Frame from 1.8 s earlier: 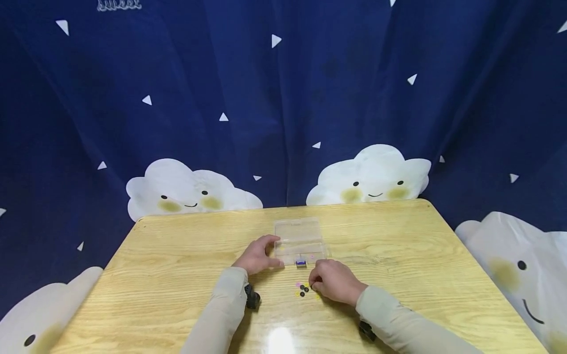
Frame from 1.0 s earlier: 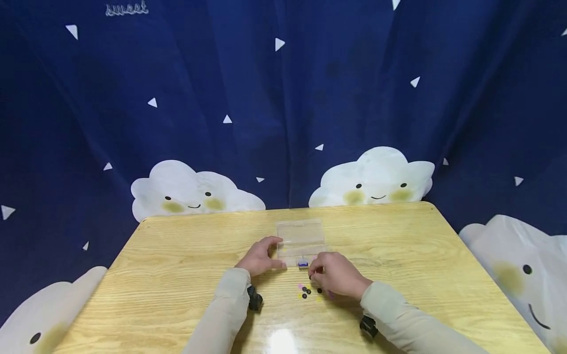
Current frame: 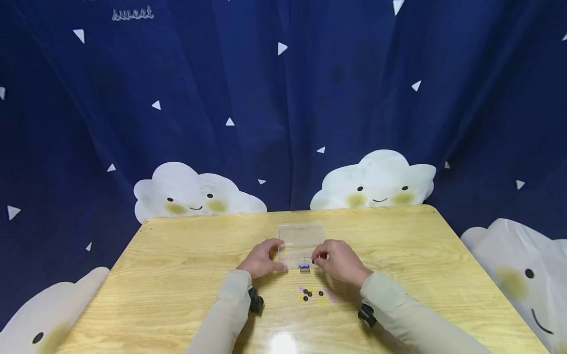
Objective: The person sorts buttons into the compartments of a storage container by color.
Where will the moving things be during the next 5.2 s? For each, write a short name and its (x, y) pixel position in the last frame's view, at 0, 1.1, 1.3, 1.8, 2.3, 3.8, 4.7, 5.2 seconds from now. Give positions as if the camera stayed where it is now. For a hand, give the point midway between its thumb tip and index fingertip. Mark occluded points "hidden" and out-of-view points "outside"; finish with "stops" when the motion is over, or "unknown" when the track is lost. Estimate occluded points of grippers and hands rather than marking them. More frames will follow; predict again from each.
black button: (314, 262) (298, 255) (296, 254) (292, 258) stops
right hand: (317, 261) (301, 254) (299, 253) (297, 257) (295, 255) (315, 273) (310, 287) (308, 287)

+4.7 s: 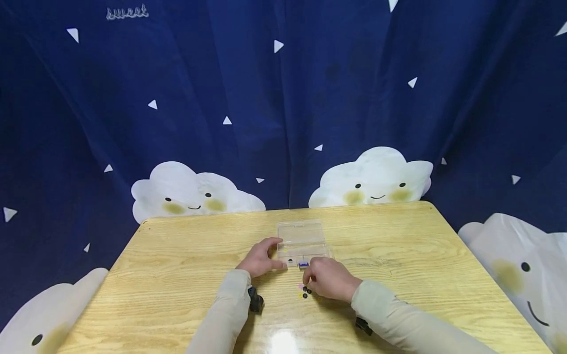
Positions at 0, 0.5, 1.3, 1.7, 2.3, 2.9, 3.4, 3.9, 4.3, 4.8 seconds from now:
yellow button: (309, 286) (309, 286) (309, 286) (308, 285) (309, 281) (308, 263) (311, 254) (310, 250) (307, 247) (302, 243)
right hand: (309, 285) (308, 285) (313, 285) (310, 283) (313, 280) (310, 261) (314, 252) (314, 249) (312, 246) (307, 242)

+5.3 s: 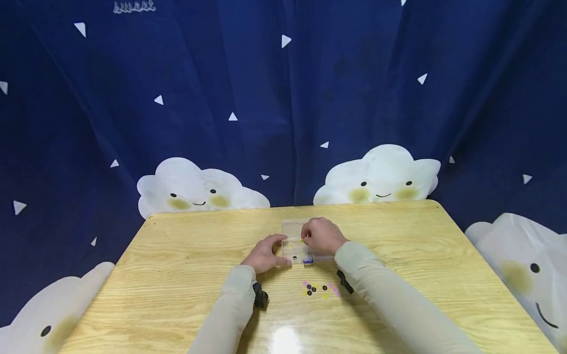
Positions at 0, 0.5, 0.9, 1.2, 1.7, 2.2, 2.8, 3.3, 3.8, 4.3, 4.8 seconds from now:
right hand: (307, 239) (307, 238) (306, 239) (307, 238) (306, 241) (307, 240) (316, 233) (331, 268) (331, 280) stops

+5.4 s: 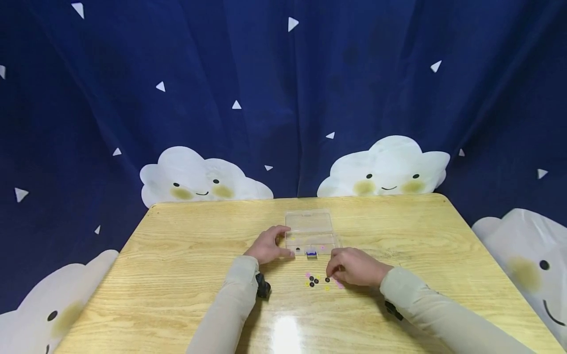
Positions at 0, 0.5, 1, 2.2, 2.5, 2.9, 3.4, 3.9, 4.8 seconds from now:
pink button: (332, 277) (332, 277) (332, 276) (330, 266) (330, 259) (332, 252) (330, 249) (328, 246) (325, 238)
right hand: (332, 276) (333, 276) (336, 276) (332, 266) (333, 258) (335, 251) (334, 249) (330, 246) (329, 237)

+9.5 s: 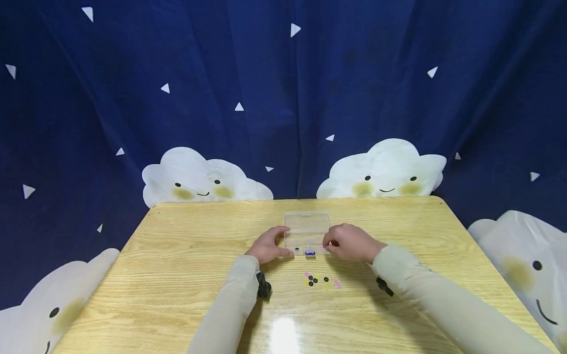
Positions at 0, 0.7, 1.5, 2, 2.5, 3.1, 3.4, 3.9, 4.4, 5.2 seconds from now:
right hand: (327, 247) (321, 262) (316, 270) (315, 274) (313, 275) (312, 276) (312, 276) (312, 275) (310, 276) (317, 271)

